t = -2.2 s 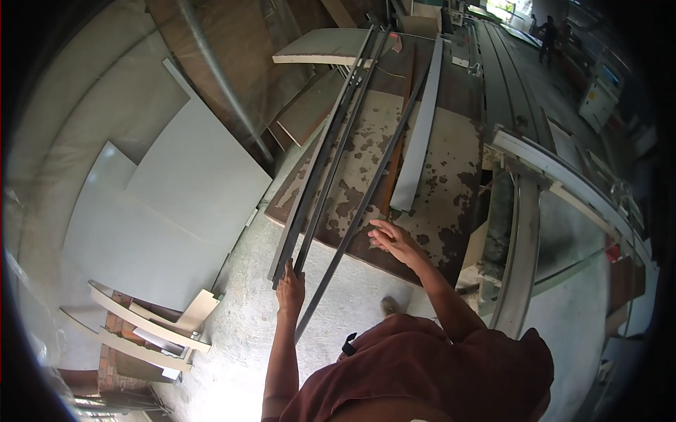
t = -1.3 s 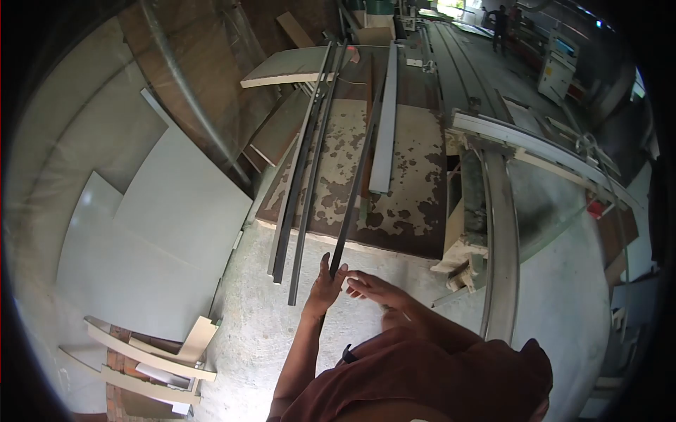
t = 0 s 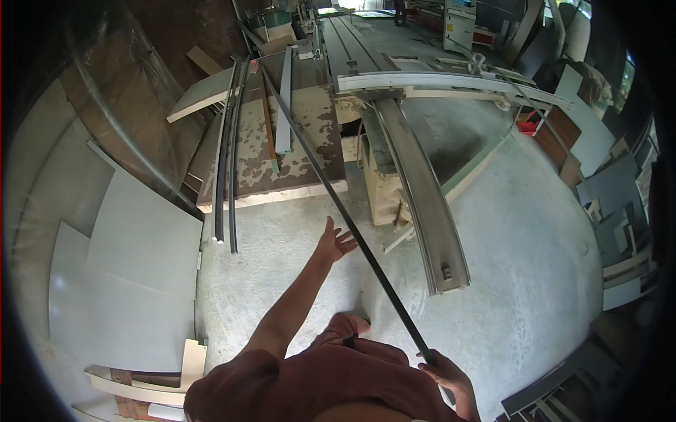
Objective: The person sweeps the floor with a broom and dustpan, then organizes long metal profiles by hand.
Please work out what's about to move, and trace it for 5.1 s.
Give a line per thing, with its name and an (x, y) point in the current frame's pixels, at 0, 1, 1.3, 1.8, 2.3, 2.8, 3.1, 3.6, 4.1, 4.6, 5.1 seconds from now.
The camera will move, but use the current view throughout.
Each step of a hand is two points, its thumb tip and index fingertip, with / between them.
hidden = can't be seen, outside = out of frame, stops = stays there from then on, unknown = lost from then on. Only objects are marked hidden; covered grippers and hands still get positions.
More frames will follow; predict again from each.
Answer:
long dark narrow strip: (344, 213) (361, 247) (370, 246) (380, 254) (368, 238) (352, 215) (345, 204) (338, 205) (324, 195) (327, 180) (341, 137)
left hand: (328, 216)/(340, 230) (378, 271)/(386, 282) (389, 277)/(395, 287) (397, 290)/(400, 299) (382, 274)/(387, 287) (368, 250)/(368, 261) (357, 227)/(359, 238) (329, 222)/(330, 231) (327, 240)/(335, 246) (340, 221)/(332, 207) (358, 178)/(348, 171)
right hand: (419, 366)/(418, 358) outside outside outside outside (402, 416)/(409, 416) (391, 406)/(397, 404) (362, 389)/(365, 387) (338, 352)/(345, 350) (337, 303)/(342, 304) (362, 250)/(362, 257)

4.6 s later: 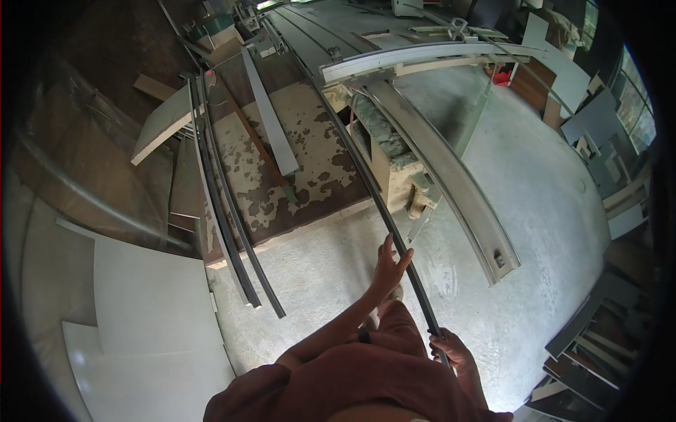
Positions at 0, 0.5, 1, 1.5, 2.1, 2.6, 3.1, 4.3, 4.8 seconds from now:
long dark narrow strip: (381, 207) (375, 148) (371, 125) (354, 111) (348, 111) (339, 97) (327, 90) (310, 74) (307, 69)
left hand: (411, 253)/(390, 235) (411, 194)/(391, 185) (397, 161)/(378, 163) (392, 157)/(386, 161) (375, 146)/(372, 147) (362, 129)/(360, 132) (357, 130)/(341, 129) (343, 116)/(331, 122) (327, 125)/(319, 133)
right hand: (432, 338)/(431, 334) (442, 276)/(438, 281) (434, 235)/(436, 246) (409, 202)/(404, 209) (415, 204)/(411, 200) (395, 189)/(396, 176) (382, 176)/(384, 167) (357, 154)/(356, 136) (348, 139)/(346, 122)

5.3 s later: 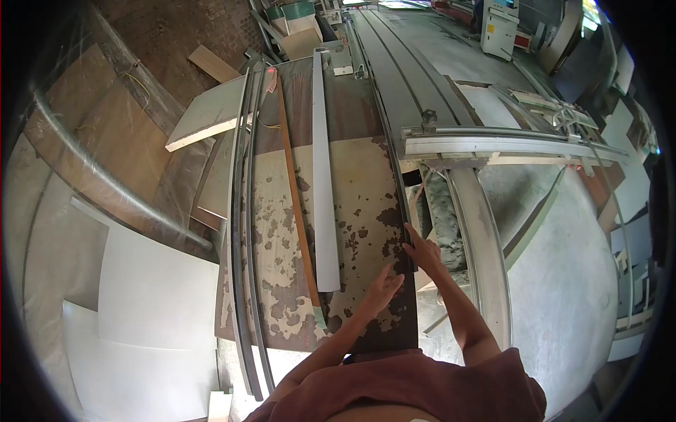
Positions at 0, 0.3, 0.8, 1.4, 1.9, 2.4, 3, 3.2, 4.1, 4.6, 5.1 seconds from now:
long dark narrow strip: (389, 142) (388, 132) (386, 121) (384, 108) (383, 102) (383, 97) (384, 91) (382, 88) hidden hidden (377, 75)
left hand: (401, 277)/(390, 265) (392, 279)/(382, 271) (407, 247)/(398, 240) (414, 179)/(407, 181) (404, 159)/(405, 162) (401, 146)/(403, 151) (392, 121)/(393, 131) (390, 106)/(394, 119) (389, 77)/(396, 93) (387, 82)/(391, 95) (357, 88)/(360, 105)
right hand: (405, 247)/(410, 223) (402, 226)/(406, 204) (396, 197)/(399, 179) (390, 171)/(392, 154) (387, 153)/(389, 138) (383, 144)/(386, 131) (387, 122)/(386, 121) (385, 115)/(384, 114) (374, 102)/(377, 109) (370, 102)/(372, 108) (371, 82)/(371, 96)

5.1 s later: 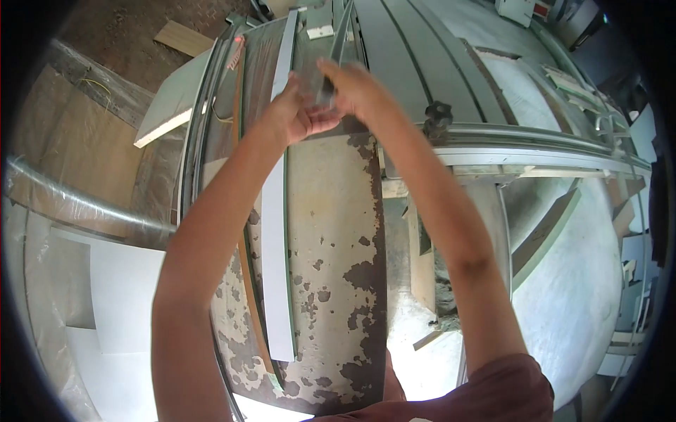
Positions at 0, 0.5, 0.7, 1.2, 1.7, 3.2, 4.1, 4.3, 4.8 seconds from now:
long dark narrow strip: (339, 44) (268, 217) (234, 309) (269, 391) (236, 360) (212, 277) stops
brown wooden strip: (238, 132) (238, 132) (238, 132) (238, 132) (238, 132) (234, 296) outside outside outside
left hand: (300, 74)/(314, 99) (232, 394)/(228, 394) outside outside outside outside outside outside outside
right hand: (320, 62)/(326, 87) (304, 394)/(302, 366) (278, 412)/(277, 373) outside outside (244, 355)/(239, 336) outside outside outside

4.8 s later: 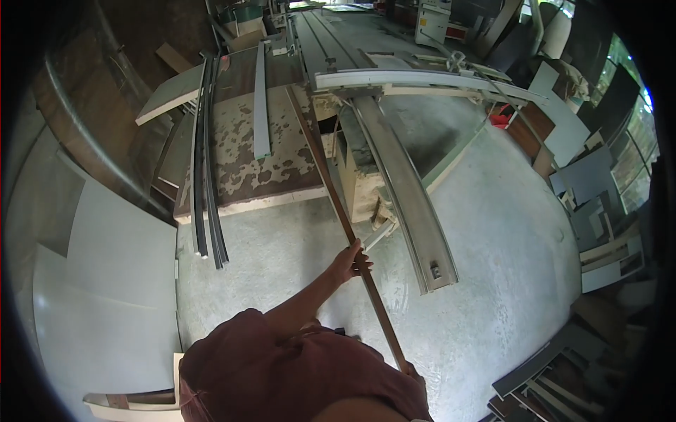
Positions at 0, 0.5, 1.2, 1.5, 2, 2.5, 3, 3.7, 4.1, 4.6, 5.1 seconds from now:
brown wooden strip: (345, 224) (325, 195) (294, 154) (287, 144) (299, 115) (321, 96) (304, 90) (294, 93) (301, 89) (302, 78) (303, 69)
left hand: (358, 239)/(362, 249) (334, 204)/(327, 207) (314, 182)/(303, 174) (306, 165)/(294, 162) (309, 136)/(299, 139) (332, 134)/(319, 132) (315, 115)/(304, 117) (302, 136)/(312, 145) (309, 134)/(319, 146) (303, 125)/(311, 136) (309, 114)/(317, 123)
right hand: (400, 374)/(402, 366) (354, 322)/(365, 318) (315, 245)/(320, 246) (305, 226)/(311, 227) (317, 196)/(315, 202) (339, 201)/(337, 204) (324, 158)/(319, 164) (319, 152)/(317, 156) (320, 172)/(328, 159) (318, 144)/(325, 134) (315, 122)/(321, 113)

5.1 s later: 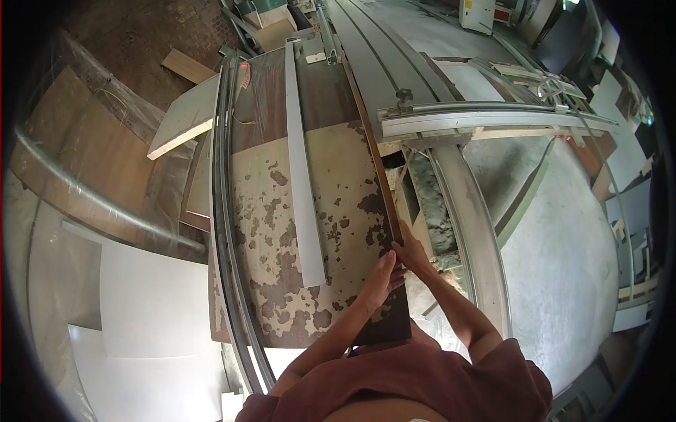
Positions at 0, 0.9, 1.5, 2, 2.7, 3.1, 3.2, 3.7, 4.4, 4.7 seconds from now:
brown wooden strip: (374, 148) (371, 105) (370, 92) (367, 85) (363, 81) (364, 76) (363, 75) (358, 74) (356, 69) (355, 70)
left hand: (390, 251)/(399, 252) (376, 161)/(383, 169) (371, 138)/(378, 151) (367, 125)/(370, 137) (362, 104)/(362, 122) (362, 87)/(362, 104) (361, 85)/(360, 100) (363, 75)/(353, 91) (361, 69)/(354, 85) (355, 70)/(349, 87)
right hand: (395, 244)/(403, 220) (379, 169)/(383, 151) (376, 151)/(379, 135) (371, 137)/(375, 124) (367, 109)/(367, 122) (369, 97)/(364, 106) (367, 98)/(363, 105) (355, 103)/(356, 105) (353, 92)/(350, 97) (355, 89)/(352, 93)

